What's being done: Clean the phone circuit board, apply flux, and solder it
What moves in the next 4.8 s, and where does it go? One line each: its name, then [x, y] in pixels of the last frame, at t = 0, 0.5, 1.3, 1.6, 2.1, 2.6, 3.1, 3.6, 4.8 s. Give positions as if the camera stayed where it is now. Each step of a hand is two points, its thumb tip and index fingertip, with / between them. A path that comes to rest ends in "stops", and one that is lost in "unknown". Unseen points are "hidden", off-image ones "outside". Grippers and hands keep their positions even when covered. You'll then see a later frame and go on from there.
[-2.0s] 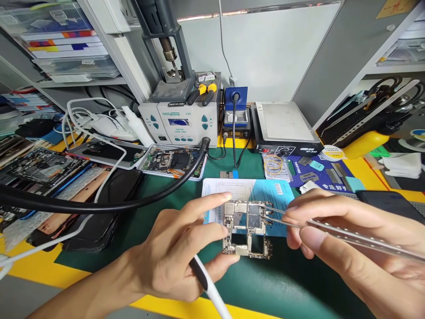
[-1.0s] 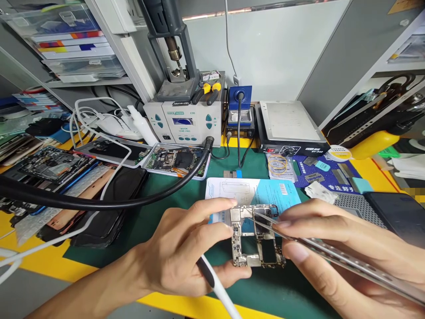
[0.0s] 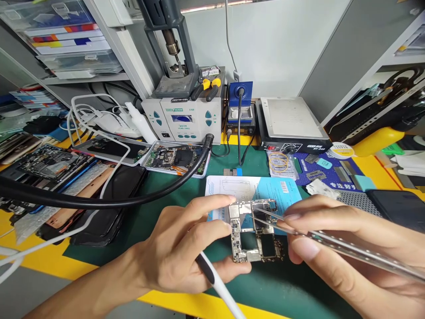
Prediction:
phone circuit board: [254, 230] [253, 230] [244, 216] [241, 211] [238, 211] [254, 212] [255, 216] [252, 218] [207, 245]
metal tweezers: [340, 245] [328, 259] [329, 263] [332, 250] [335, 233] [345, 220] [342, 229] [341, 222] [372, 244]
white and black cleaning brush: [220, 288] [222, 287] [225, 280] [222, 277] [218, 276] [207, 274] [233, 276] [236, 281] [202, 297]
left hand: [242, 261]/[227, 231] [242, 259]/[226, 230] [242, 252]/[220, 222] [237, 245]/[216, 216] [232, 244]/[216, 214] [218, 224]/[220, 196] [228, 228]/[229, 193] [230, 232]/[233, 204] [223, 244]/[224, 184]
right hand: [288, 241]/[288, 232] [271, 251]/[276, 251] [276, 256]/[283, 267] unknown

